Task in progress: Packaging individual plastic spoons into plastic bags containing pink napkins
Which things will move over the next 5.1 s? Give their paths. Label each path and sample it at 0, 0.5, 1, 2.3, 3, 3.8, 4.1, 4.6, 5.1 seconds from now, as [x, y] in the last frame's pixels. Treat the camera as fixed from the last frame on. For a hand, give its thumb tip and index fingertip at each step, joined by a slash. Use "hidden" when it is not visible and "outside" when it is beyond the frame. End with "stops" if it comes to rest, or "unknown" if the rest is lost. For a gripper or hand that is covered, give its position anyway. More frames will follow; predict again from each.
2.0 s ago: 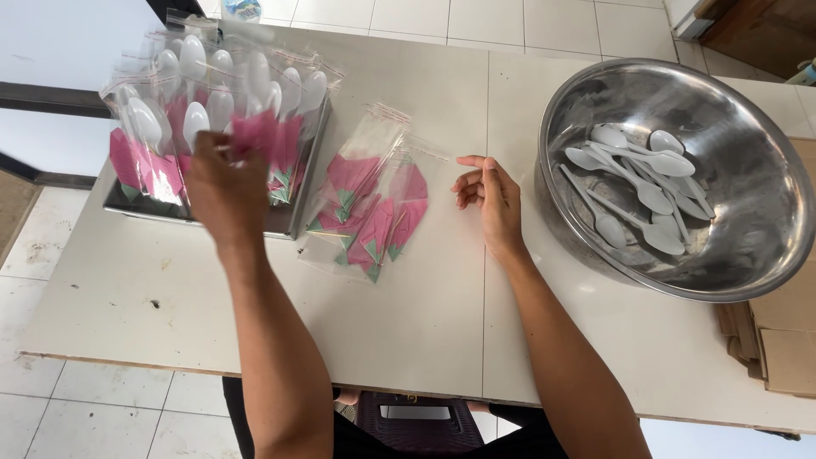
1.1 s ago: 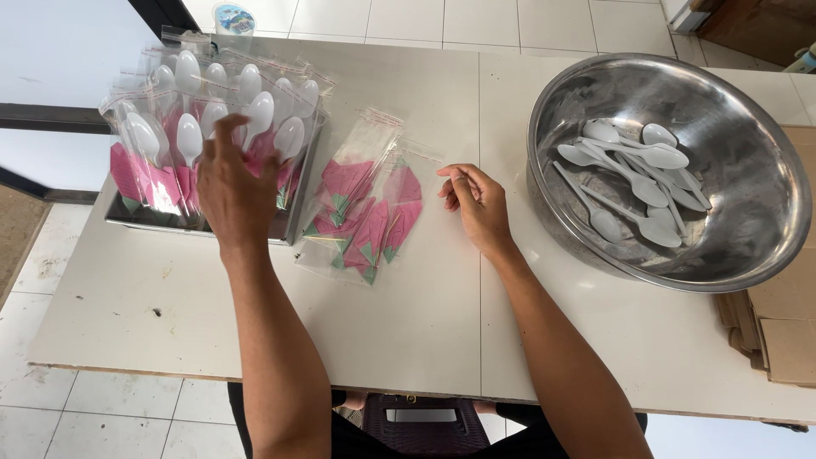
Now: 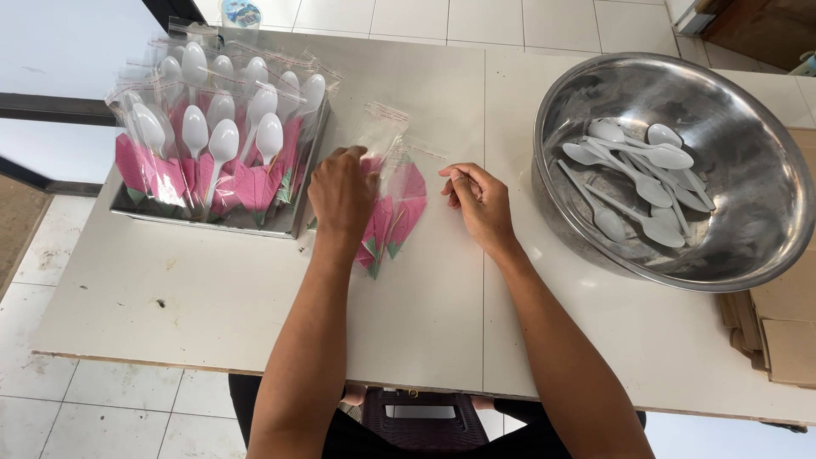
clear bag with pink napkin: [370, 156] [407, 138] [446, 189] [436, 218] [438, 159] [402, 151] [412, 157] [415, 159] [391, 143]
left hand: [372, 177]/[365, 153] [389, 160]/[389, 158] [437, 157]/[445, 173] [443, 197]/[444, 184] [404, 151]/[381, 121] [379, 127]/[338, 96] [393, 136]/[361, 100] [393, 134]/[364, 100] [356, 122]/[334, 118]
right hand: [455, 174]/[442, 175] [459, 172]/[444, 169] [458, 170]/[456, 163] [450, 177]/[444, 177] [470, 168]/[470, 165] [423, 205]/[420, 162] [426, 207]/[412, 177] [428, 208]/[413, 173] [458, 186]/[441, 189]

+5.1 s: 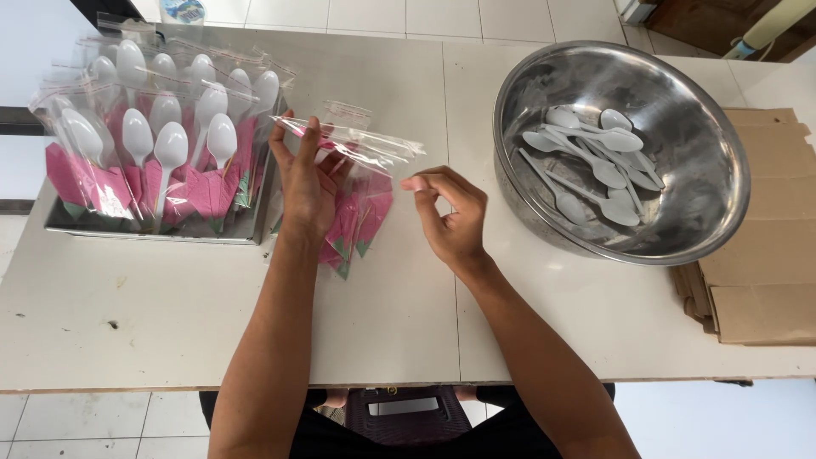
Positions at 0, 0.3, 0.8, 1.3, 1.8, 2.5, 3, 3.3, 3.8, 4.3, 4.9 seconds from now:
clear bag with pink napkin: [348, 140] [352, 143] [353, 140] [355, 140] [350, 137] [369, 147] [375, 148] [376, 149] [387, 144] [405, 128] [367, 108]
white plastic spoon: [555, 187] [554, 191] [553, 195] [564, 121] [481, 159] [381, 157] [376, 156] [374, 153] [386, 141] [411, 135] [368, 106]
left hand: [310, 120]/[287, 116] [307, 119]/[285, 118] [306, 120]/[290, 113] [313, 118]/[299, 115] [309, 118]/[314, 127] [327, 119]/[326, 127] [327, 119]/[334, 127] [333, 116]/[340, 124] [343, 132]/[354, 131] [376, 162]/[337, 85] [350, 137]/[348, 115]
right hand: [416, 180]/[400, 184] [523, 130]/[518, 139] [567, 230]/[586, 216] [579, 161]/[598, 164] [527, 189]/[529, 180] [405, 164]/[424, 159] [409, 186]/[419, 148] [413, 180]/[410, 145] [422, 173]/[417, 143] [455, 157]/[461, 148] [436, 170]/[460, 124]

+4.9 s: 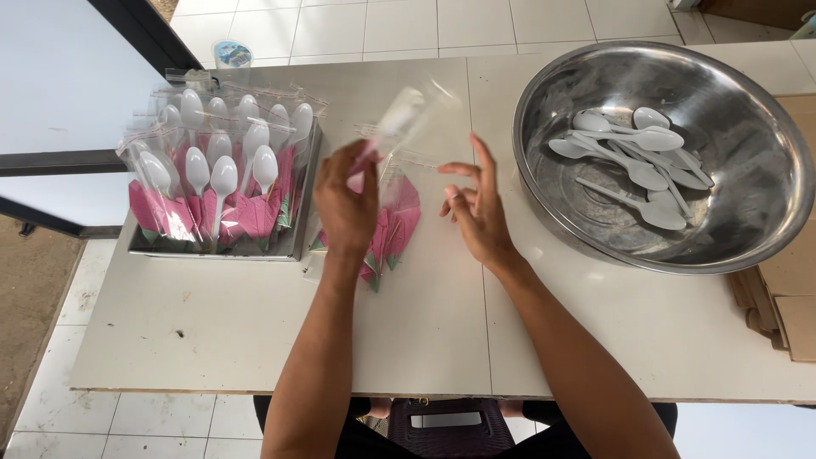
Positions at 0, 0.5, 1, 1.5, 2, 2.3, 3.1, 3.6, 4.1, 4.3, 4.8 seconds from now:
clear bag with pink napkin: [389, 130] [236, 159] [245, 195] stops
white plastic spoon: [389, 129] [238, 149] [247, 190] [247, 198] stops
clear bag with pink napkin: hidden [354, 187] [354, 187] [354, 187] [354, 187] [371, 168] [409, 160] [411, 165] [417, 182] [396, 159] [392, 154]
left hand: [372, 160]/[368, 140] [247, 179]/[236, 165] [251, 220]/[216, 183] [562, 170]/[569, 159] [391, 158]/[377, 144] [389, 171]/[386, 168] [402, 145]/[404, 151] [411, 145]/[404, 144] [411, 163]/[429, 140] [385, 144]/[389, 143] [397, 143]/[390, 142]
right hand: [452, 186]/[475, 139] [447, 191]/[446, 161] [449, 190]/[440, 171] [452, 197]/[454, 176] [444, 199]/[440, 181] [449, 196]/[440, 182] [438, 216]/[448, 226] [435, 207]/[434, 181] [430, 208]/[415, 196] [440, 191]/[431, 174] [428, 203]/[443, 159]

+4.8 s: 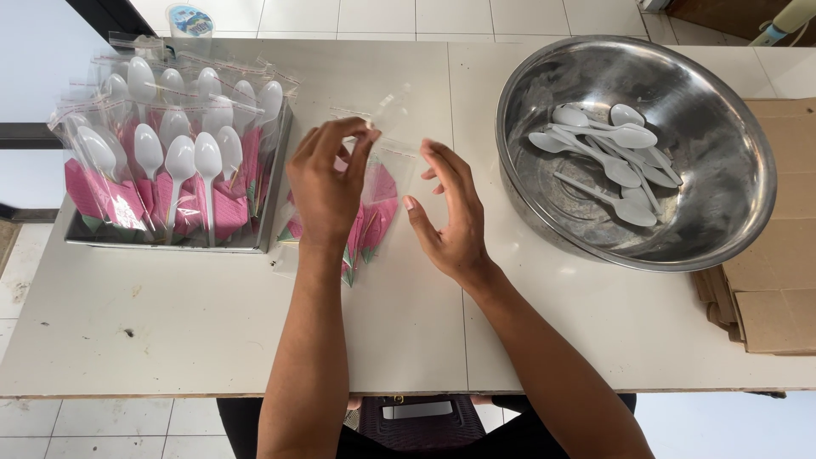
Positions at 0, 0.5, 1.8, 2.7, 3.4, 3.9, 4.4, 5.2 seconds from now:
clear bag with pink napkin: [370, 140] [409, 173] [387, 146] [388, 148] [366, 152] [364, 147] stops
white plastic spoon: [608, 200] [608, 200] [608, 200] [608, 200] [608, 200] [608, 200] [602, 199] [499, 160]
left hand: [377, 128]/[370, 127] [414, 170]/[414, 168] [369, 129]/[321, 98] [361, 126]/[331, 104] [337, 122]/[311, 115] [328, 124]/[299, 111] [331, 125]/[316, 114] [320, 127]/[321, 124]
right hand: [410, 195]/[427, 148] [421, 182]/[419, 172] [411, 195]/[404, 156] [405, 199]/[405, 152] [415, 203]/[400, 190] [491, 240]/[475, 210] [626, 222]/[619, 203] [568, 156]/[534, 149]

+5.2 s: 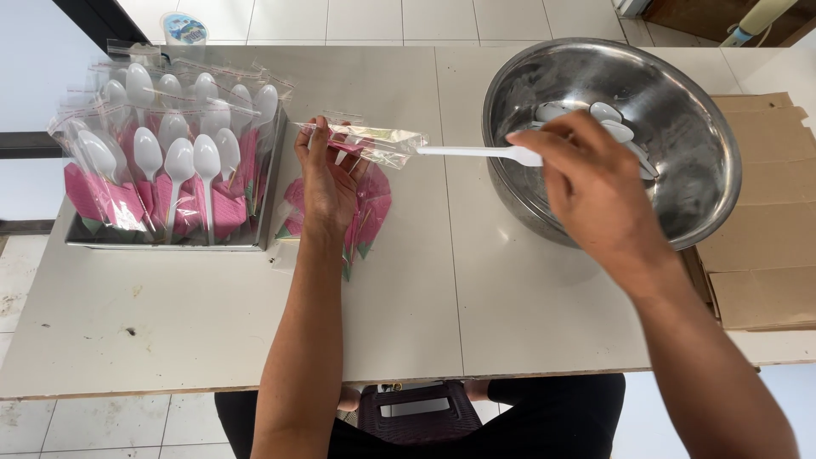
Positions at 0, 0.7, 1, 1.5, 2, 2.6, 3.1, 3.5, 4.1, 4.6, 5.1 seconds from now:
clear bag with pink napkin: [361, 142] [365, 142] [363, 149] [370, 150] [383, 152] [395, 135] [352, 73] [364, 93] [332, 86] [322, 85] [226, 160]
white plastic spoon: [487, 152] [377, 147] [374, 157] [380, 159] [385, 157] [396, 137] [356, 78] [360, 100] [334, 82] [325, 86] [224, 149]
left hand: [318, 125]/[318, 124] [324, 121]/[320, 125] [327, 121]/[323, 125] [333, 121]/[327, 126] [327, 129]/[342, 117] [348, 136]/[340, 123] [333, 128]/[325, 133] [337, 131]/[333, 122] [359, 140]/[336, 126] [325, 112]/[328, 115] [212, 188]/[210, 171]
right hand: [549, 145]/[517, 138] [429, 155]/[413, 148] [403, 181]/[403, 178] [416, 179]/[410, 167] [419, 179]/[413, 172] [450, 166]/[445, 146] [423, 190]/[422, 158] [413, 200]/[403, 175] [411, 201]/[399, 186] [418, 197]/[404, 187] [414, 199]/[401, 194]

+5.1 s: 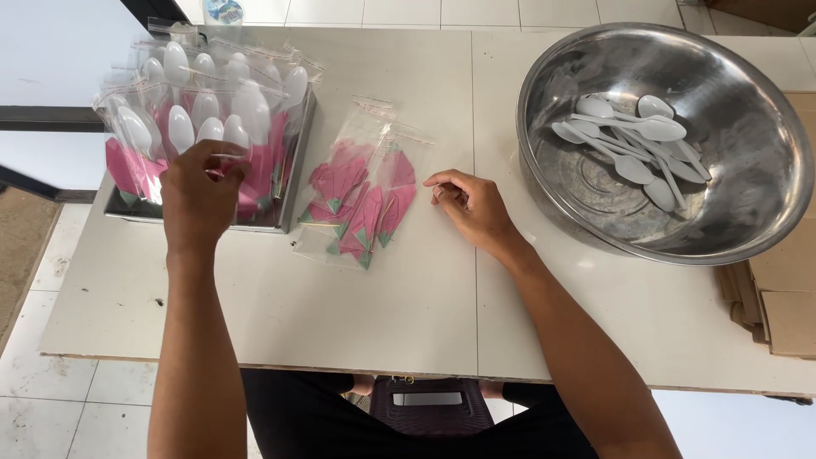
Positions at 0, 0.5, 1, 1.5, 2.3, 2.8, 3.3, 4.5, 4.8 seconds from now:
clear bag with pink napkin: [255, 143] [276, 168] stops
white plastic spoon: [254, 131] [279, 165] stops
clear bag with pink napkin: [367, 207] [367, 207] [373, 193] [443, 179] [425, 165] [407, 149] [416, 123] [399, 138] [392, 159]
left hand: [240, 170]/[239, 153] [259, 179]/[223, 133] [364, 188]/[353, 179] [419, 206]/[423, 201] [406, 167]/[410, 160] [454, 174]/[443, 158] [431, 166]/[430, 164] [441, 160]/[438, 166] [447, 172]/[448, 170]
right hand: [441, 192]/[427, 186] [442, 192]/[428, 188] [441, 191]/[430, 189] [461, 166]/[449, 155] [467, 162]/[460, 151] [463, 161]/[462, 147] [460, 169]/[473, 160] [460, 168]/[449, 138] [457, 166]/[447, 145]

